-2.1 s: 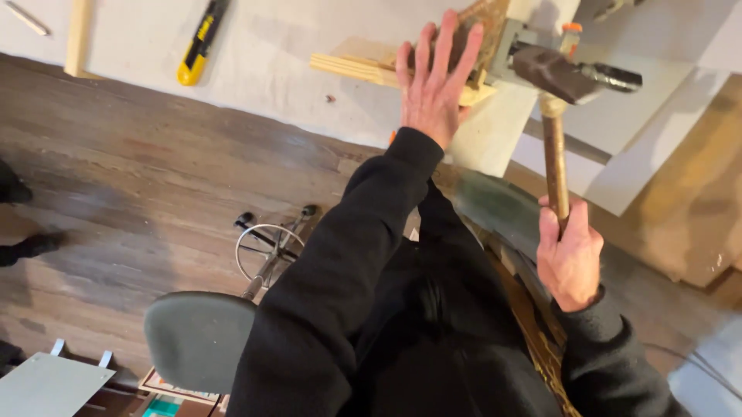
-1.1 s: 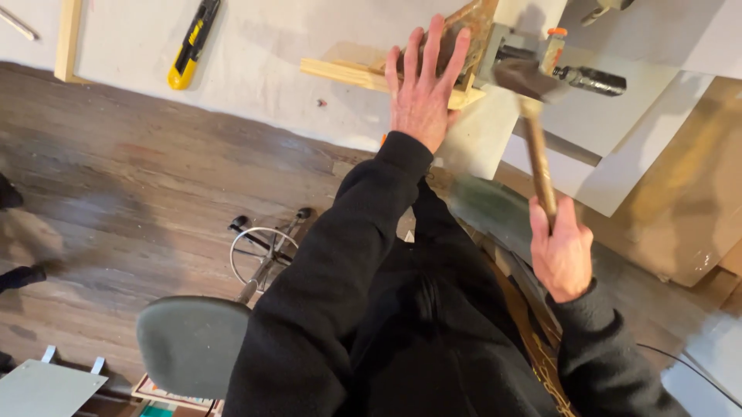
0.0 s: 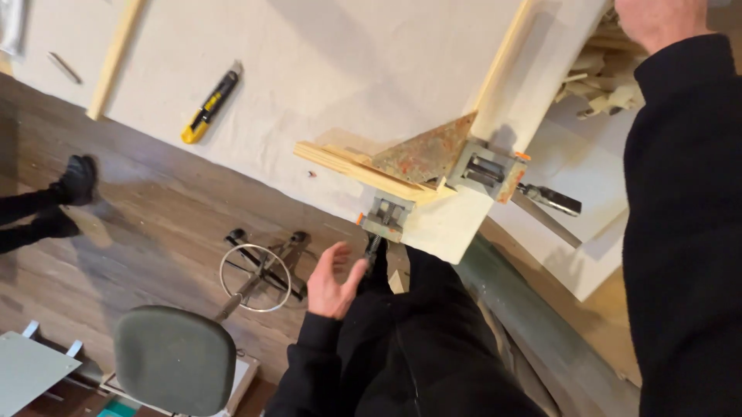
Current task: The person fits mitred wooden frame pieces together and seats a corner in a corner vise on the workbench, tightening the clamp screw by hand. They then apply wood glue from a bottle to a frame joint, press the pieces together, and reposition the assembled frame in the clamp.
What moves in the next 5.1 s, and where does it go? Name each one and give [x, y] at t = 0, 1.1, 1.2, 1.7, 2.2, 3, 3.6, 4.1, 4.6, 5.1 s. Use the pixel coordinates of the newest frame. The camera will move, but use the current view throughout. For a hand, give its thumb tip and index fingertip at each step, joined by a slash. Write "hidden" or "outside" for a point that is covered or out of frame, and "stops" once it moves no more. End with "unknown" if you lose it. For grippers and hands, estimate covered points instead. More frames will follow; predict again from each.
paint-stained triangular block: [431, 153] [431, 153] [431, 153] [431, 153] [431, 153] [451, 150] [387, 94] [360, 101] stops
L-shaped wooden frame half: [501, 67] [501, 67] [501, 67] [501, 67] [501, 67] [501, 67] [501, 67] [460, 123] [326, 121] [198, 177]
black vise screw handle: [370, 255] [362, 266] [364, 266] [364, 270] [360, 267] [359, 270] stops
left hand: [359, 260]/[341, 255] [375, 272]/[359, 263] [369, 272]/[360, 264] [354, 262]/[370, 267] [365, 275]/[357, 268] [437, 182]/[426, 124] [386, 128]/[369, 73] [385, 198]/[393, 153] [201, 174]/[167, 132] [70, 226]/[2, 190]

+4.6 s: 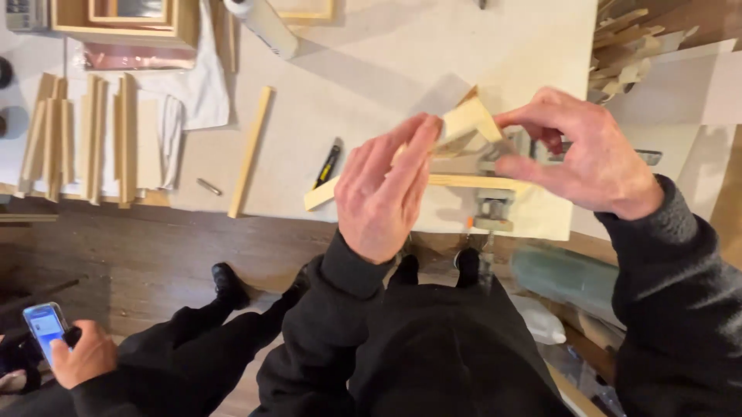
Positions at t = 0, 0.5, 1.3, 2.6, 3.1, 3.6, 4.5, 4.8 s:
L-shaped wooden frame half: [446, 130] [353, 202] [312, 226] [313, 248] [323, 264] [325, 264] [301, 259] [303, 260]
left hand: [431, 154]/[429, 119] [368, 210]/[360, 175] [338, 229]/[329, 195] [350, 255]/[347, 225] [359, 273]/[362, 256] [359, 269]/[358, 247] [353, 262]/[288, 207] [352, 257]/[278, 205]
right hand: [509, 151]/[497, 126] [394, 203]/[394, 168] [412, 265]/[432, 175] [440, 292]/[436, 174] [411, 276]/[376, 150] [401, 269]/[373, 166] [364, 348]/[373, 295] [386, 336]/[395, 287]

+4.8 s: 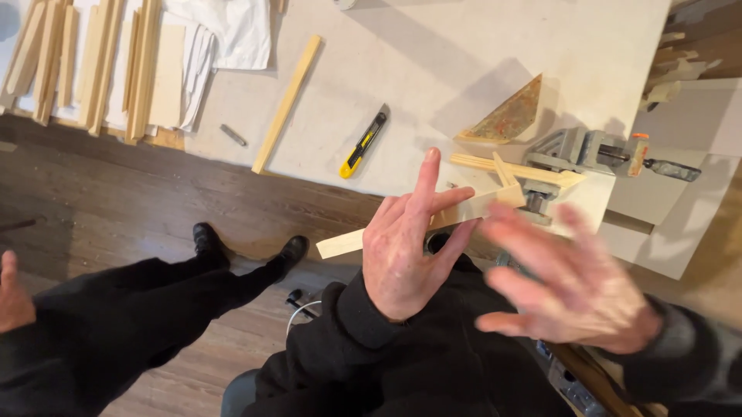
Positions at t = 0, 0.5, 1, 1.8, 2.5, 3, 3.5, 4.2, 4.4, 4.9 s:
L-shaped wooden frame half: [444, 213] [359, 156] [323, 123] [315, 110] stops
yellow and black utility knife: [365, 142] [365, 142] [365, 142] [357, 142] [616, 250] [594, 220] [576, 223] [579, 226] [573, 226] [584, 221]
left hand: [468, 222]/[427, 149] [297, 205]/[284, 185] [297, 195]/[285, 189] [353, 172]/[343, 150] [586, 248]/[588, 217] [530, 189]/[550, 173] stops
right hand: [490, 307]/[516, 258] [538, 242]/[566, 213] [499, 266]/[487, 247] [480, 276]/[486, 270] [601, 224]/[611, 200] [583, 196]/[591, 182] [570, 193]/[575, 180] [571, 201]/[574, 183] stops

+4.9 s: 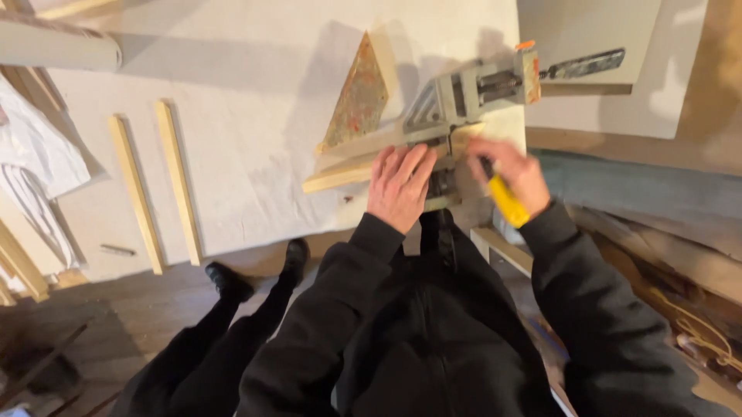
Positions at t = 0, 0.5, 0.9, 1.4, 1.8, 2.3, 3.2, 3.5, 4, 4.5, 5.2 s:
L-shaped wooden frame half: [180, 182] [180, 182] [180, 182] [180, 182] [194, 188] [184, 342] [185, 394] outside outside outside outside
yellow and black utility knife: [499, 188] [536, 197] [505, 206] [265, 230] [281, 196] stops
white glue bottle with brown nozzle: [60, 44] [60, 44] [60, 44] [60, 44] [60, 44] [53, 67] [291, 192] [446, 274] [541, 243] [521, 270] [514, 275]
left hand: [422, 177]/[432, 151] [454, 215]/[445, 185] [342, 249]/[348, 247] [209, 304]/[219, 299] [210, 208]/[186, 193] [206, 334]/[194, 319] [261, 310]/[240, 297] [288, 343]/[266, 327] [323, 369]/[308, 348] stops
right hand: [479, 169]/[469, 151] [497, 202]/[491, 190] [451, 227]/[442, 226] [272, 231]/[256, 232] [208, 194]/[194, 185] [91, 61]/[37, 75] [621, 95]/outside [423, 303]/[466, 202] [536, 327]/[533, 218] [527, 352]/[518, 226] [515, 357]/[514, 229]

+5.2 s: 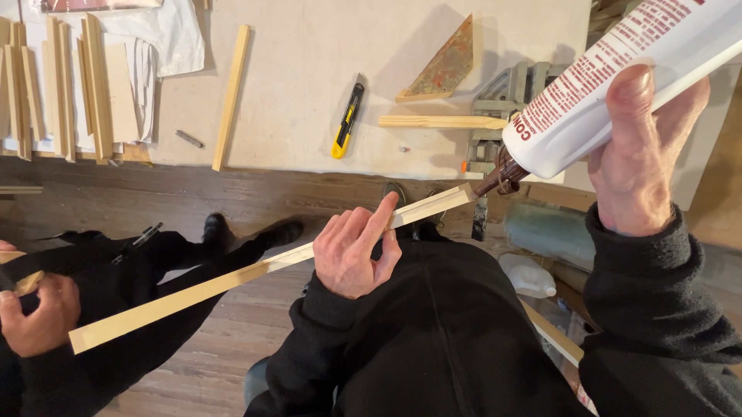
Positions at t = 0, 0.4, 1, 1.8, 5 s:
L-shaped wooden frame half: [282, 259] [283, 261] [406, 210] [401, 211] [260, 120]
white glue bottle with brown nozzle: [614, 83] [615, 83] [481, 126] [426, 129] hidden
left hand: [386, 231]/[391, 191] [387, 232]/[393, 192] [464, 202]/[467, 172] [495, 203]/[487, 179] [197, 115]/[193, 109]
right hand: [627, 92]/[613, 69] [626, 88]/[616, 59] [529, 121]/[503, 57] [456, 151]/[456, 91] unknown

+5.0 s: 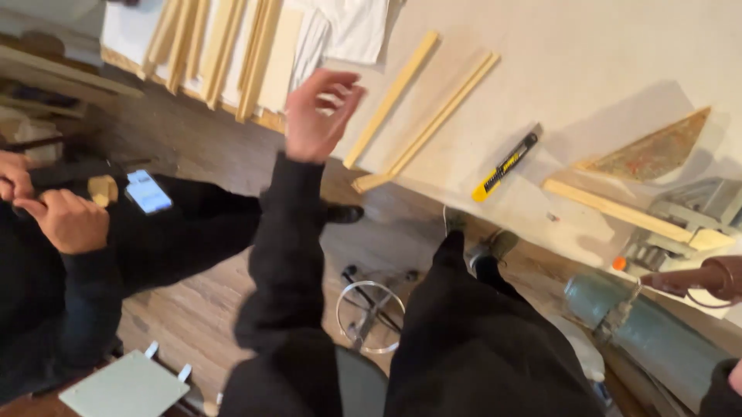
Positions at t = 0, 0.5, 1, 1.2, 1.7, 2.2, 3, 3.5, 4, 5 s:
L-shaped wooden frame half: [392, 98] [374, 107] [147, 161] [242, 201] [359, 280] [363, 277] [402, 277] [529, 240] [534, 244] [545, 242]
white glue bottle with brown nozzle: hidden hidden outside outside outside outside outside [717, 270] [716, 263] outside
left hand: [364, 98]/[361, 88] [361, 124]/[367, 105] [185, 110]/[187, 83] [370, 164]/[362, 147] [536, 304]/[471, 281] [542, 304]/[478, 280] [547, 276]/[529, 251] [626, 266]/[629, 237] [632, 270]/[628, 250] [636, 267]/[630, 244]

